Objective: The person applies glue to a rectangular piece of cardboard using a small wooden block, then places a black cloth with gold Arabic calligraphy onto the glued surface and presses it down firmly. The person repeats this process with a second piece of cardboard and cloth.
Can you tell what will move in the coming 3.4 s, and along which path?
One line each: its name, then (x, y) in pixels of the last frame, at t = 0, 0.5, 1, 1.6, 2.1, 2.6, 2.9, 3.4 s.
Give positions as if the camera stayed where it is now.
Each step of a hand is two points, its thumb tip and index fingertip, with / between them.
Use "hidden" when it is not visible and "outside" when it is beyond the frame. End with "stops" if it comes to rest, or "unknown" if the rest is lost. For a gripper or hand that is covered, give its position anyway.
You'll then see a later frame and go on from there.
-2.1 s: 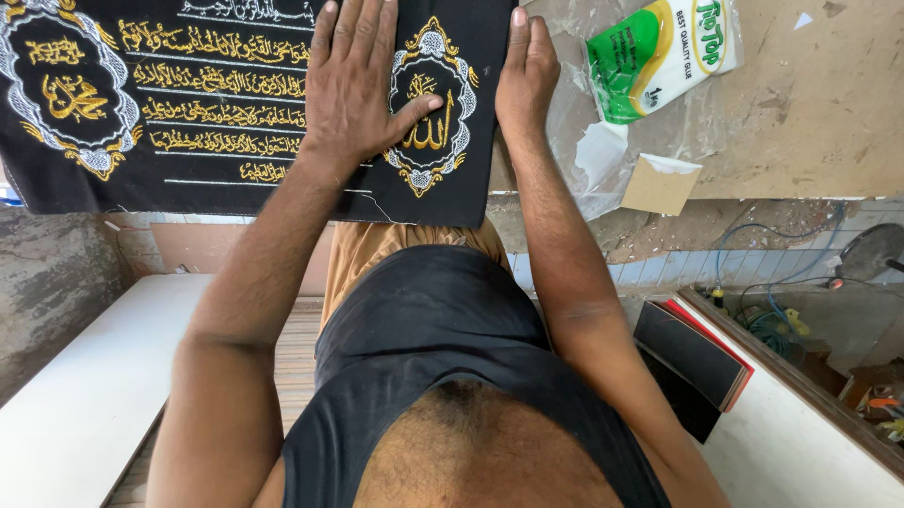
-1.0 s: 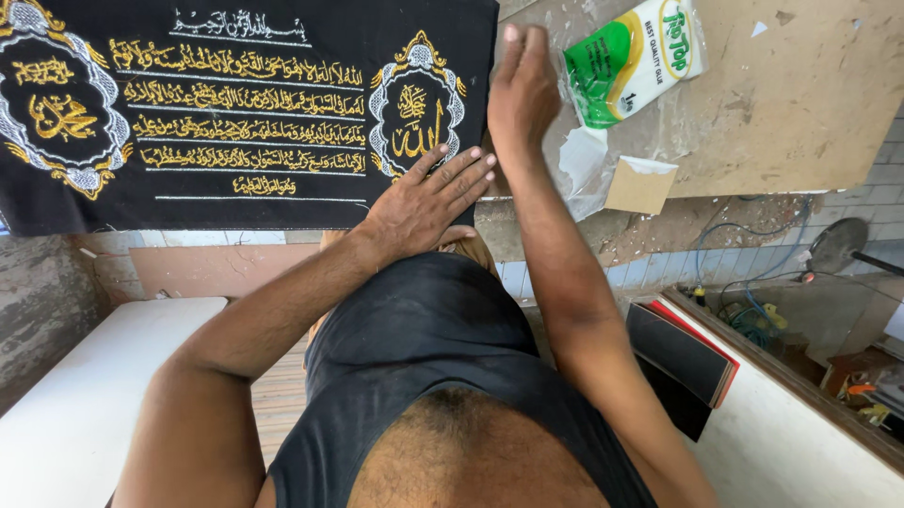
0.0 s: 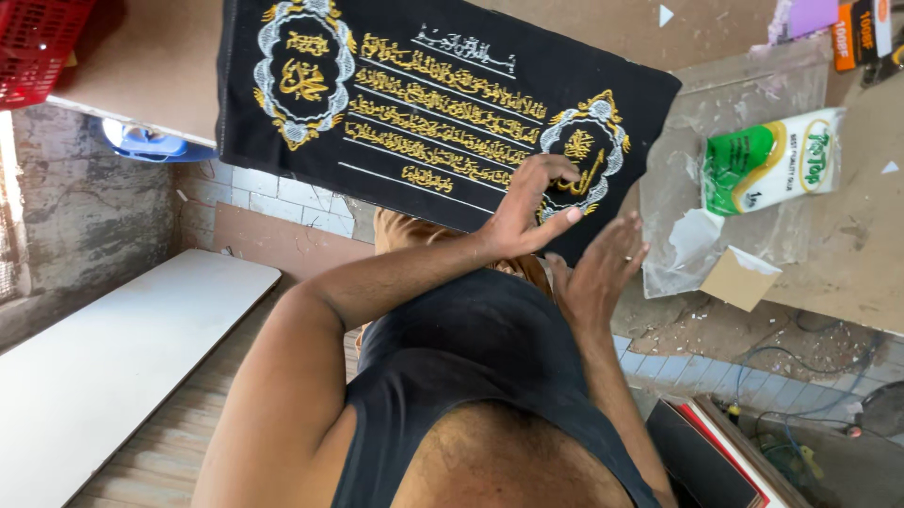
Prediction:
black calligraphy cloth on cardboard backing: (445, 120) (449, 111) (441, 95) (428, 88) (454, 102) (444, 106) (409, 88) (416, 93)
left hand: (581, 210)/(579, 173) outside outside outside outside/(286, 5) outside outside outside
right hand: (548, 250)/(622, 215) (487, 153)/(547, 117) (428, 108)/(507, 77) (417, 101)/(497, 73) (325, 87)/(402, 10) (409, 79)/(497, 26) (372, 61)/(459, 1) (389, 68)/(469, 7)

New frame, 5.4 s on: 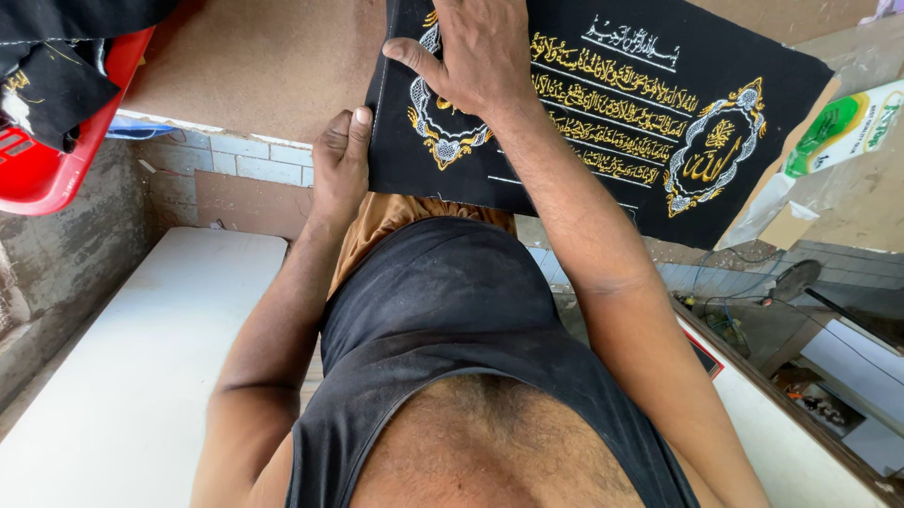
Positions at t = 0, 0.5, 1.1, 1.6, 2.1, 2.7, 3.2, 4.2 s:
black calligraphy cloth on cardboard backing: (593, 113) (599, 113) (601, 113) (589, 117) (636, 101) (631, 119) (638, 130) (643, 77)
left hand: (361, 111)/(373, 142) (372, 111)/(395, 112) (365, 105)/(390, 112) (379, 95)/(388, 121) (585, 18)/outside (575, 34)/outside (537, 21)/outside (320, 74)/(318, 27)

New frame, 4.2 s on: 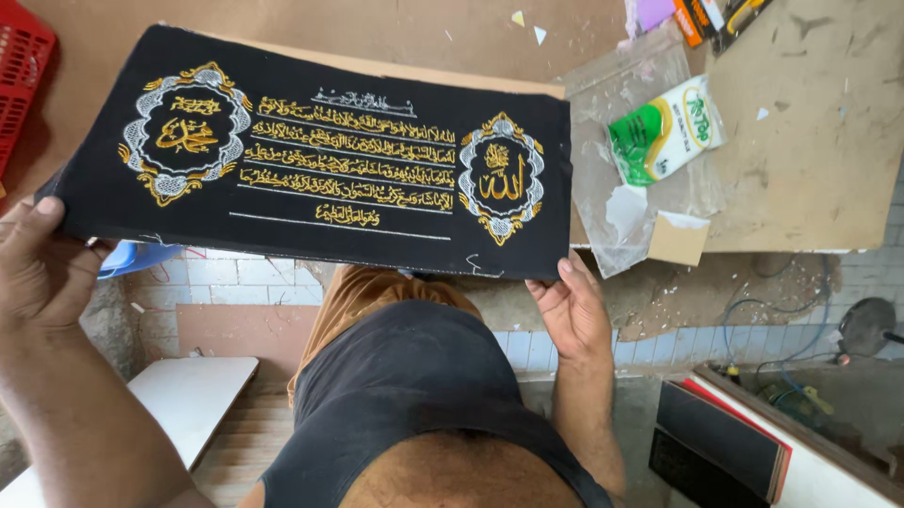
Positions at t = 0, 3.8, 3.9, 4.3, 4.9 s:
rectangular brown cardboard sheet: hidden hidden (405, 158) (446, 154) (442, 149)
small wooden glue spreader: (678, 238) (628, 257) (604, 255) (441, 210) (342, 218)
right hand: (566, 265)/(556, 239) (649, 271)/(643, 256) (617, 272)/(617, 255) (446, 235)/(436, 209) (340, 237)/(341, 224)

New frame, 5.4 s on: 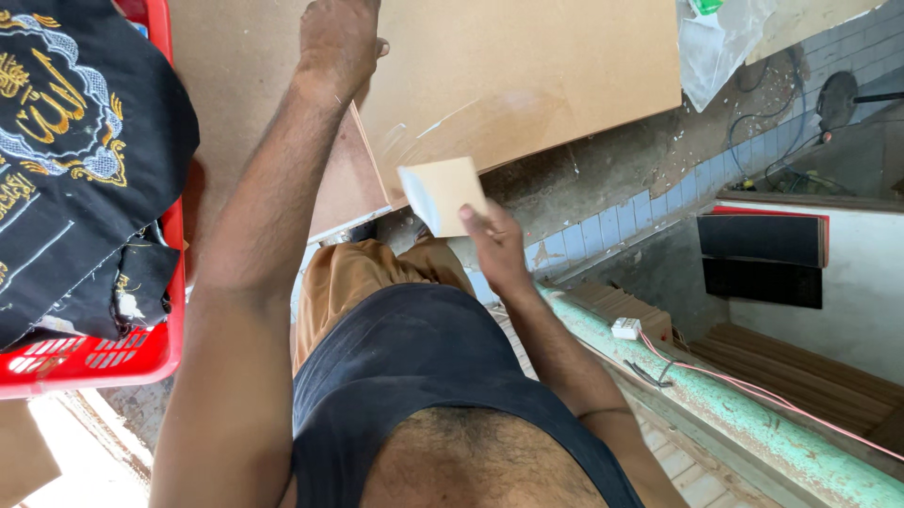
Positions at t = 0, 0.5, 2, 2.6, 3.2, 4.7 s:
rectangular brown cardboard sheet: (508, 71) (501, 80) (485, 59) (515, 67) (472, 81) (470, 71)
small wooden glue spreader: (444, 196) (594, 168) (564, 111) (610, 211) (644, 82) (450, 152)
left hand: (384, 49)/(364, 9) (435, 112)/(399, 121) (433, 117)/(434, 59) (490, 201)/(499, 148) (398, 212)/(368, 164) (337, 136)/(327, 139)
right hand: (460, 214)/(451, 203) (601, 188)/(599, 171) (566, 132)/(565, 118) (622, 227)/(613, 213) (664, 95)/(651, 86) (474, 181)/(472, 169)

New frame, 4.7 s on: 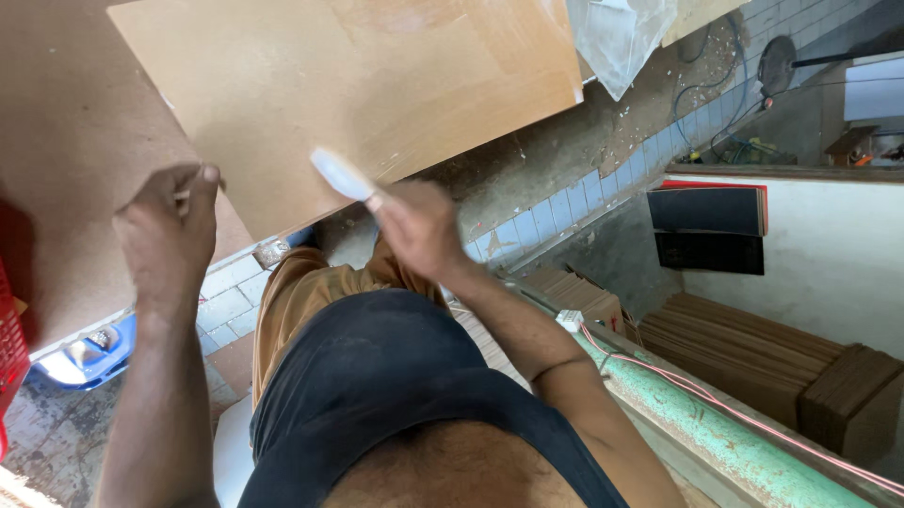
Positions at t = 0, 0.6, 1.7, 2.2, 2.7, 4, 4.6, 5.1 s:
rectangular brown cardboard sheet: (360, 85) (335, 77) (388, 87) (308, 81) (364, 9) (444, 12) outside outside
small wooden glue spreader: (346, 176) (271, 191) (336, 212) (518, 177) (613, 136) (466, 195) (404, 179) (495, 168)
left hand: (207, 169)/(199, 173) (173, 109)/(165, 116) (197, 112)/(182, 115) (152, 127)/(148, 130) (360, 192)/(349, 179) (378, 131)/(378, 96) (369, 130)/(375, 109) (382, 143)/(391, 121)
right hand: (377, 206)/(374, 192) (313, 215)/(314, 204) (360, 237)/(358, 221) (529, 199)/(515, 187) (625, 155)/(604, 146) (488, 203)/(476, 185) (432, 203)/(430, 193) (514, 188)/(505, 178)

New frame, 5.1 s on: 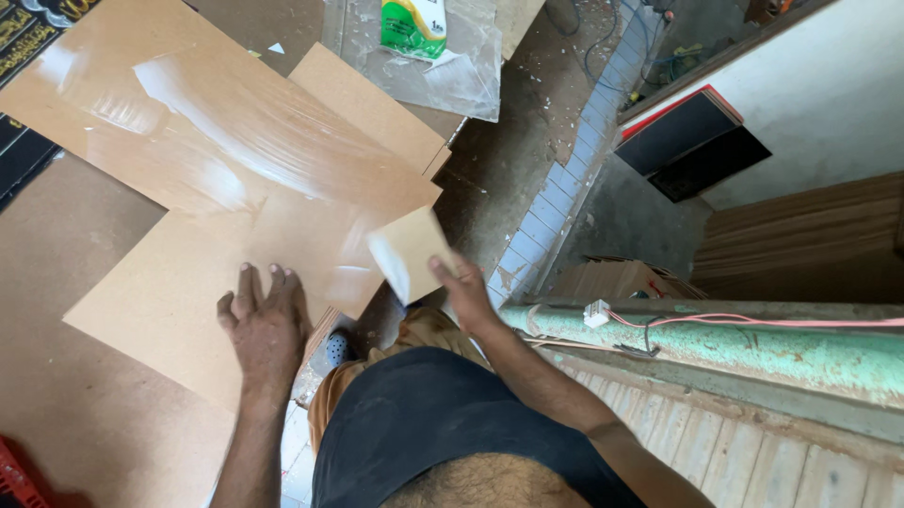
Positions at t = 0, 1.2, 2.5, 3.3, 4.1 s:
rectangular brown cardboard sheet: (226, 141) (212, 269) (208, 284) (213, 276) (212, 264)
small wooden glue spreader: (411, 254) (372, 161) (269, 290) (251, 157) (268, 367)
left hand: (301, 294)/(299, 271) (214, 439)/(147, 450) (195, 445)/(108, 471) (191, 451)/(90, 477) (195, 456)/(99, 478)
right hand: (435, 262)/(425, 255) (397, 161)/(386, 158) (310, 273)/(309, 276) (284, 171)/(278, 163) (298, 351)/(295, 350)

